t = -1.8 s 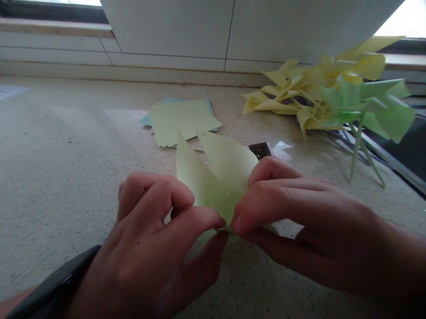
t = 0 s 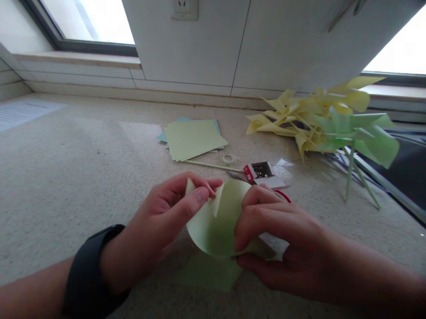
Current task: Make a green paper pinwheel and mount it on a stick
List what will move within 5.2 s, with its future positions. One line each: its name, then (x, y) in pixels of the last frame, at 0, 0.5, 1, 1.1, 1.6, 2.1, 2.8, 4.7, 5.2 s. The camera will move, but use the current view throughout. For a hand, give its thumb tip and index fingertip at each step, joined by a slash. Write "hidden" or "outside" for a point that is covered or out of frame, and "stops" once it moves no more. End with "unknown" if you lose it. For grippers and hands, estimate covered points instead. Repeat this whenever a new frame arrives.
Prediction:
light green paper pinwheel: (221, 226) (224, 228) (228, 226) (228, 226) (234, 228) (237, 225) (235, 224) (235, 201) (225, 205)
left hand: (212, 190)/(217, 201) (220, 204)/(216, 188) (212, 213)/(223, 203) (212, 215)/(222, 212) (219, 224)/(226, 226) (221, 232)/(230, 233) (219, 233)/(231, 240) (232, 227)/(230, 183) (233, 229)/(244, 193)
right hand: (244, 260)/(240, 255) (247, 246)/(247, 246) (249, 234)/(248, 238) (249, 235)/(249, 239) (259, 233)/(246, 237) (263, 238)/(252, 241) (255, 226)/(237, 218) (265, 217)/(267, 209) (256, 217)/(250, 210)

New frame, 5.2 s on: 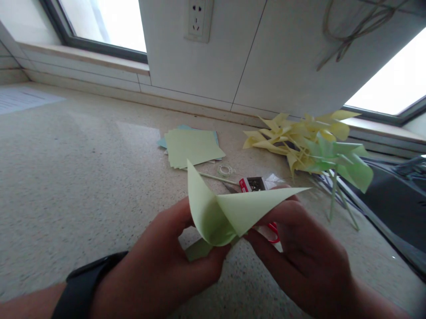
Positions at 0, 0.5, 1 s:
left hand: (229, 243)/(243, 208) (230, 249)/(250, 208) (239, 250)/(250, 202)

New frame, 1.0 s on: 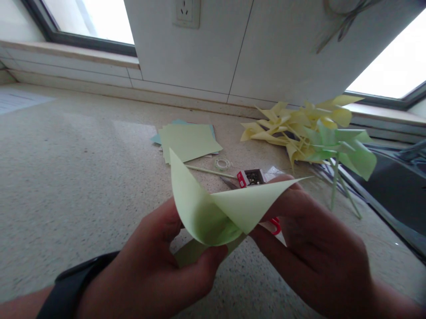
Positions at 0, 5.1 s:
light green paper pinwheel: (220, 214) (257, 234)
left hand: (234, 245)/(243, 194) (188, 203)/(203, 243)

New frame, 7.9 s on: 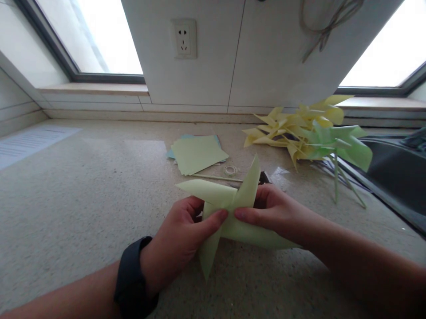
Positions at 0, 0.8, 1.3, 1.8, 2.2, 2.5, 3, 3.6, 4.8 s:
light green paper pinwheel: (230, 213) (232, 217) (230, 219) (229, 218) (229, 217) (220, 203) (187, 166) (171, 154) (177, 157)
thin pale green stick: (217, 177) (217, 177) (217, 177) (217, 177) (217, 177) (217, 177) (217, 177) (203, 181) (228, 213)
left hand: (230, 211)/(230, 203) (236, 217)/(237, 208) (233, 219)/(235, 211) (233, 216)/(234, 210) (232, 214)/(232, 212) (222, 202)/(223, 200) (187, 167)/(185, 166) (169, 155)/(169, 154) (176, 159)/(177, 156)
right hand: (232, 215)/(222, 212) (234, 220)/(226, 219) (232, 221)/(226, 219) (232, 221)/(226, 219) (236, 218)/(230, 219) (253, 198)/(242, 195) (261, 173)/(256, 171) (204, 180)/(206, 182) (222, 181)/(228, 171)

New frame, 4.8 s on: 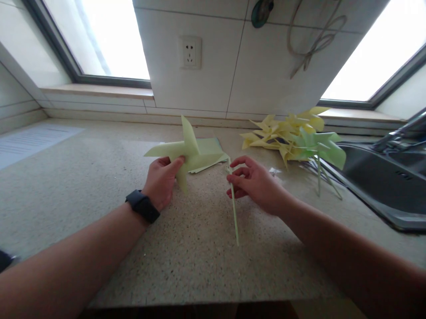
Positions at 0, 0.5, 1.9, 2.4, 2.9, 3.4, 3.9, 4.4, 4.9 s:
light green paper pinwheel: (188, 155) (188, 154) (206, 170) (215, 183) (217, 184) (217, 184) (217, 184) (220, 186) (222, 189)
thin pale green stick: (234, 202) (231, 213) (253, 173) (240, 185) stops
left hand: (187, 157)/(187, 154) (188, 157)/(187, 156) (206, 173)/(207, 172) (220, 188)/(223, 185) (228, 192)/(230, 180) (225, 190)/(229, 184) (228, 191)/(230, 182) (228, 192)/(227, 184) (225, 198)/(228, 185)
right hand: (227, 176)/(232, 167) (221, 189)/(222, 189) (246, 177)/(241, 172) (234, 190)/(234, 192) (234, 191)/(234, 194) (236, 192)/(234, 194) (235, 192)/(234, 195) (239, 195)/(235, 196) (237, 199)/(237, 201)

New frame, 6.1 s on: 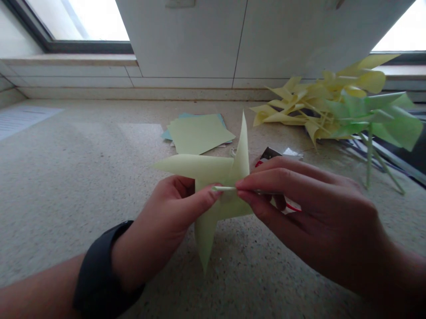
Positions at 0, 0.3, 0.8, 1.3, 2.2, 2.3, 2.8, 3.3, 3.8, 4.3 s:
left hand: (228, 189)/(233, 175) (226, 190)/(234, 174) (225, 189)/(232, 175) (229, 190)/(234, 168) (225, 189)/(233, 176) (225, 188)/(233, 174) (228, 189)/(235, 171) (229, 196)/(234, 178) (235, 204)/(239, 188) (235, 205)/(239, 190)
right hand: (248, 194)/(242, 195) (248, 193)/(238, 194) (247, 190)/(237, 192) (246, 190)/(238, 192) (245, 192)/(235, 193) (244, 192)/(235, 192) (243, 194)/(235, 195) (239, 197)/(236, 203) stops

